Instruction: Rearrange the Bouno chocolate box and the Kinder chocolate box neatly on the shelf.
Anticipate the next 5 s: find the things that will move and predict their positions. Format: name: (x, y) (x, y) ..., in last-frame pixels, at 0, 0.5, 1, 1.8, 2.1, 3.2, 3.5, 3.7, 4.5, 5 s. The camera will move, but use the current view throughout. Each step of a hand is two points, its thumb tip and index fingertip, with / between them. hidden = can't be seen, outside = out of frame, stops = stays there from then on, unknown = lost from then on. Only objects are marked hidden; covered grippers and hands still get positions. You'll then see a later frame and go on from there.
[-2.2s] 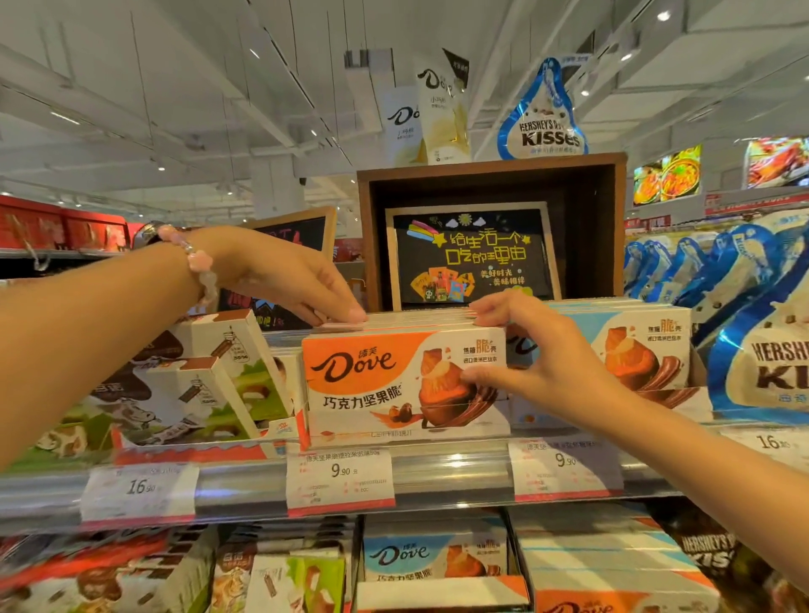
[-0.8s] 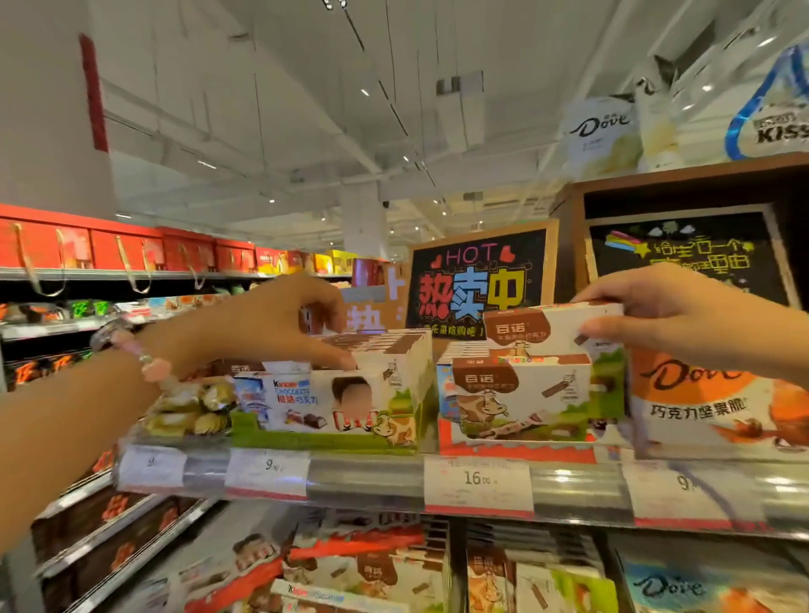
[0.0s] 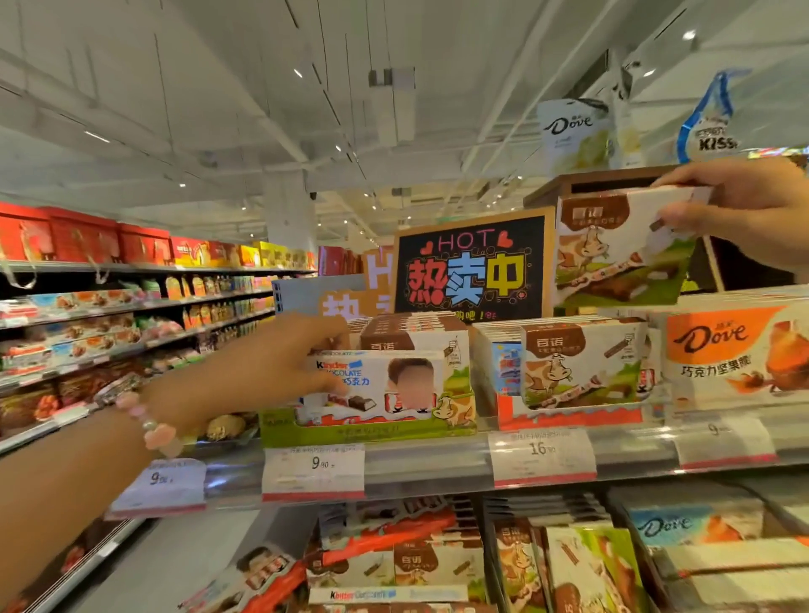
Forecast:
Bainuo cow chocolate box: (628, 248) (502, 204) (340, 357) (319, 381) stops
Bainuo cow chocolate box: (584, 364) (584, 364) (584, 364) (584, 364) (584, 364) (552, 289) (465, 237) (430, 260) (468, 255) (453, 308)
Kinder chocolate box: (373, 386) (301, 318) (176, 303) (247, 266) (365, 267) (684, 214) (679, 267) (621, 318) (584, 362) (587, 375)
left hand: (354, 387)/(345, 366) (281, 322)/(264, 298) (149, 308)/(151, 290) (227, 266)/(228, 236) (363, 269)/(373, 238) (554, 274)/(532, 268) (497, 220)/(444, 215) (471, 248)/(434, 231) (499, 238)/(470, 221) (464, 290)/(470, 272)
right hand: (719, 214)/(647, 214) (543, 159)/(530, 149) (351, 326)/(341, 301) (330, 356)/(338, 312) (428, 263)/(437, 177) (728, 189)/(745, 152) (725, 243)/(715, 205) (660, 295)/(648, 262) (616, 350)/(592, 311) (518, 290)/(502, 210)

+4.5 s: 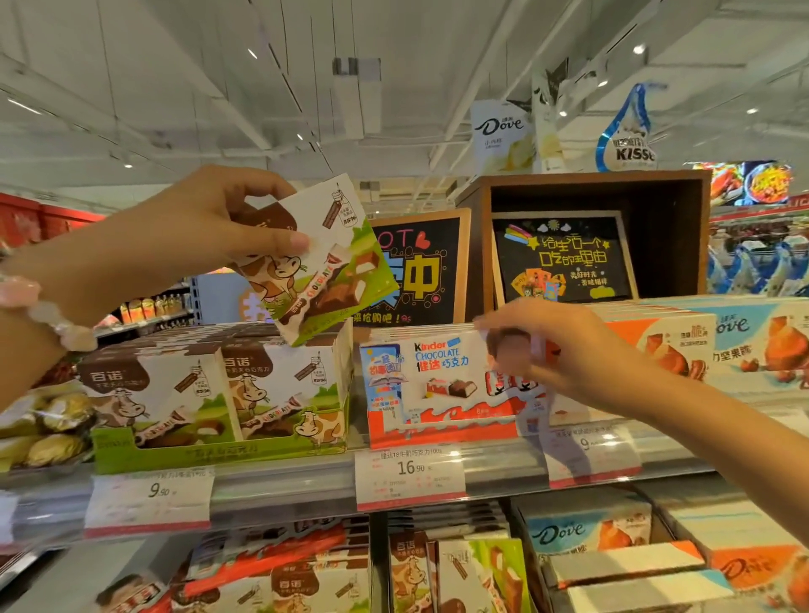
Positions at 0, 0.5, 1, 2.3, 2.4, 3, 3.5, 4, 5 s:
Bainuo cow chocolate box: (316, 259) (303, 318) (271, 334) (280, 383) stops
Kinder chocolate box: (263, 554) (263, 554) (263, 554) (263, 554) (263, 554) (263, 554) (261, 543) (286, 524) (683, 511)
left hand: (326, 243)/(324, 221) (300, 300)/(320, 279) (182, 421)/(220, 339) (191, 373)/(202, 317) (179, 379)/(188, 322) outside (226, 526)/(190, 558) (241, 530)/(234, 504) outside/(586, 551)
right hand: (491, 364)/(470, 321) (360, 302)/(353, 211) (291, 321)/(268, 270) (294, 359)/(289, 326) (290, 363)/(281, 314) (328, 601)/(325, 600) (309, 529)/(328, 529) (320, 495)/(345, 472) (734, 518)/(727, 490)

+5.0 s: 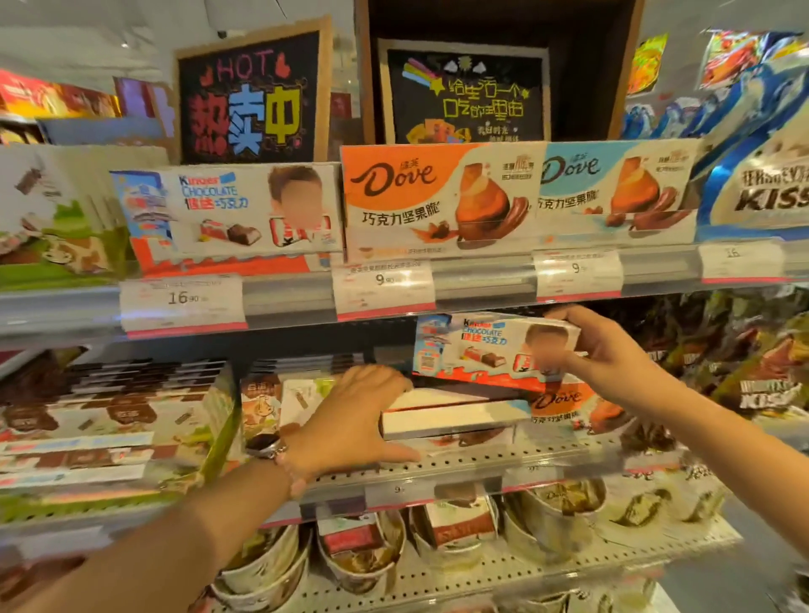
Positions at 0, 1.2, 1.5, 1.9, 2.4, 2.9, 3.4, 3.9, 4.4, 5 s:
Kinder chocolate box: (493, 350) (439, 349) (401, 351) (379, 343) (389, 339) (330, 356) (291, 399) (304, 398) (232, 413) (232, 413)
Bainuo cow chocolate box: (303, 402) (325, 420) (321, 419) (307, 420) (316, 429) (301, 442) (274, 449) (265, 452) (245, 431) (173, 469)
Bainuo cow chocolate box: hidden hidden hidden hidden hidden hidden hidden hidden (287, 460) (166, 546)
Bainuo cow chocolate box: (260, 407) hidden hidden hidden hidden hidden hidden hidden (209, 494) (107, 557)
left hand: (424, 452)/(416, 388) (309, 427)/(299, 385) (305, 423)/(299, 382) (287, 437)/(287, 414) (314, 437)/(312, 400) (294, 443)/(302, 402) (263, 460)/(272, 400) (270, 452)/(270, 392) (260, 438)/(253, 415) (145, 522)/(194, 451)
right hand: (536, 355)/(532, 330) (475, 344)/(468, 309) (438, 348)/(432, 322) (414, 328)/(410, 324) (425, 326)/(417, 309) (372, 349)/(366, 329) (323, 382)/(331, 388) (333, 384)/(330, 374) (257, 435)/(264, 364) (219, 447)/(218, 419)

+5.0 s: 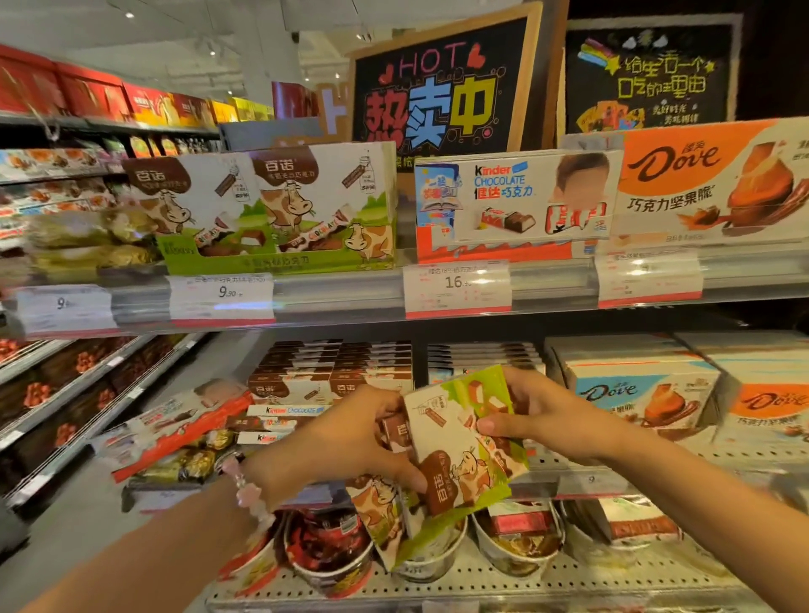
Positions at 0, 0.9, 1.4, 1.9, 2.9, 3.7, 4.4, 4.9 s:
Kinder chocolate box: (291, 411) (291, 411) (291, 411) (291, 411) (310, 412) (313, 405) (357, 359) (504, 375)
Bainuo cow chocolate box: (465, 440) (411, 366) (362, 380) (341, 379) (334, 388) stops
Bainuo cow chocolate box: (442, 508) (329, 484) (330, 485) (324, 487) (307, 492) (307, 486) (307, 479) (301, 477)
left hand: (424, 485)/(441, 425) (307, 490)/(343, 456) (311, 491)/(346, 451) (306, 497)/(338, 457) (288, 500)/(327, 447) (291, 494)/(325, 444) (292, 489)/(327, 441) (296, 484)/(317, 456)
right hand: (473, 423)/(462, 397) (448, 344)/(443, 315) (410, 381)/(418, 364) (390, 398)/(381, 333) (356, 409)/(359, 411) (363, 401)/(372, 408) (432, 320)/(415, 322) (554, 341)/(538, 347)

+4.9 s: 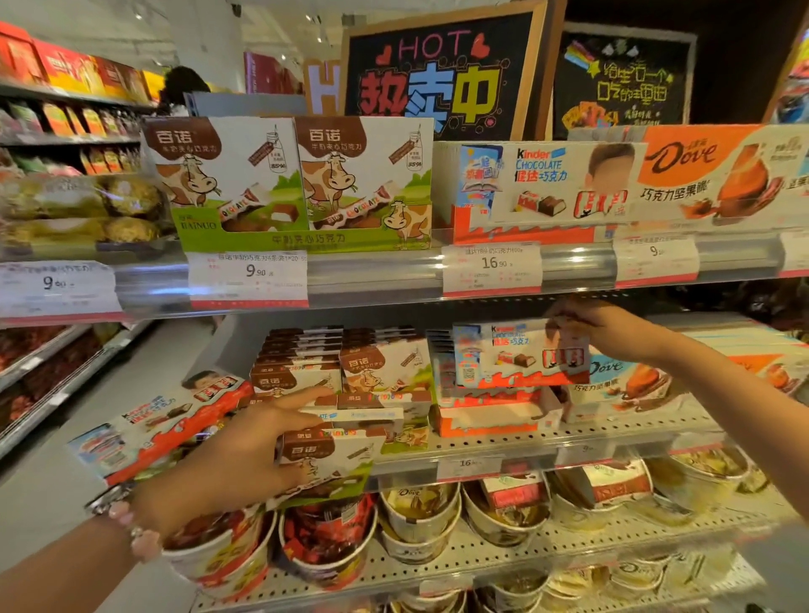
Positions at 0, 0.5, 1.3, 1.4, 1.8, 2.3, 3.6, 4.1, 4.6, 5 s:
Kinder chocolate box: (521, 354) (490, 383) (487, 396) (487, 396) (487, 396) (487, 396) (487, 396) (487, 396) (487, 396) hidden
Kinder chocolate box: (348, 415) (348, 415) (348, 415) (348, 415) (348, 415) (348, 415) (320, 421) (400, 386) (507, 377) (495, 386)
Bainuo cow chocolate box: (386, 367) (386, 367) (386, 367) (386, 367) (373, 362) (369, 366) hidden hidden hidden hidden
Bainuo cow chocolate box: (329, 465) (332, 464) (333, 466) (332, 464) (316, 457) (317, 476) (292, 465) (283, 471) (292, 454) (294, 457)
Bainuo cow chocolate box: hidden hidden hidden hidden hidden hidden hidden (232, 497) (219, 480) (220, 474)
left hand: (319, 474)/(349, 441) (317, 472)/(346, 425) (317, 476)/(338, 422) (316, 471)/(333, 417) (298, 461)/(323, 405) (298, 476)/(333, 424) (273, 476)/(306, 439) (265, 481)/(294, 454) (278, 464)/(305, 426) (275, 463)/(306, 424)
right hand: (558, 322)/(544, 328) (522, 350)/(511, 348) (408, 405)/(403, 409) (396, 419)/(396, 426) (397, 385)/(371, 327) (385, 348)/(373, 335) (360, 414)/(364, 382) (427, 353)/(424, 347) (539, 352)/(533, 353) (522, 361)/(519, 357)

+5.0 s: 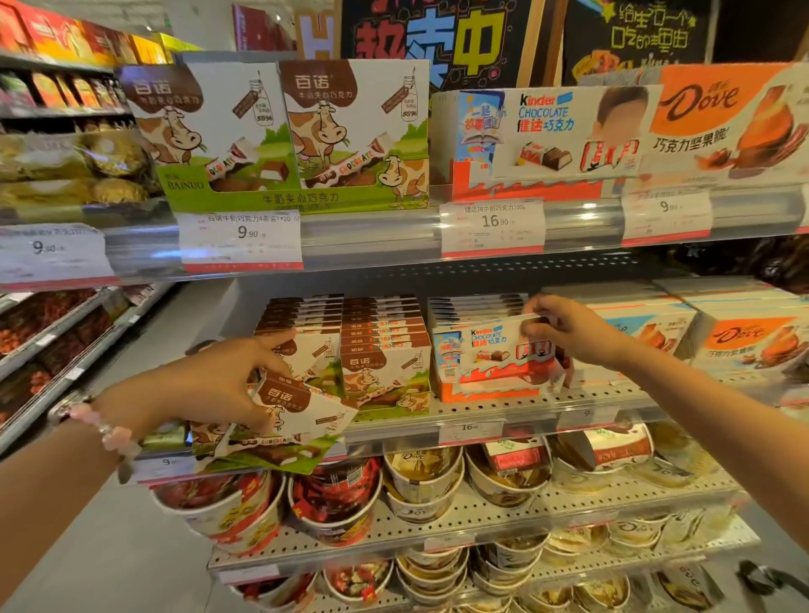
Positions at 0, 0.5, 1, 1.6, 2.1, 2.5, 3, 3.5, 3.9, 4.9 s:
Bainuo cow chocolate box: (297, 421) (304, 413) (294, 415) (312, 386) (304, 343) (293, 350) (295, 356) (298, 365) (298, 373) hidden
Bainuo cow chocolate box: (225, 436) (233, 438) (230, 447) (249, 440) (215, 439) (219, 445) (240, 489) (237, 484) (248, 471) (304, 366)
left hand: (278, 426)/(308, 389) (292, 419)/(314, 380) (283, 423)/(310, 384) (272, 424)/(302, 366) (228, 419)/(262, 347) (224, 435)/(243, 389) (254, 471)/(289, 393) (251, 469)/(290, 392) (259, 464)/(290, 393) (231, 360)/(264, 360)
right hand: (525, 327)/(521, 323) (528, 342)/(524, 311) (318, 409)/(312, 340) (332, 346)/(323, 334) (328, 307)/(323, 291) (307, 315)/(304, 296) (309, 324)/(308, 301) (311, 336)/(307, 319) (321, 357)/(312, 328) (325, 358)/(320, 327)

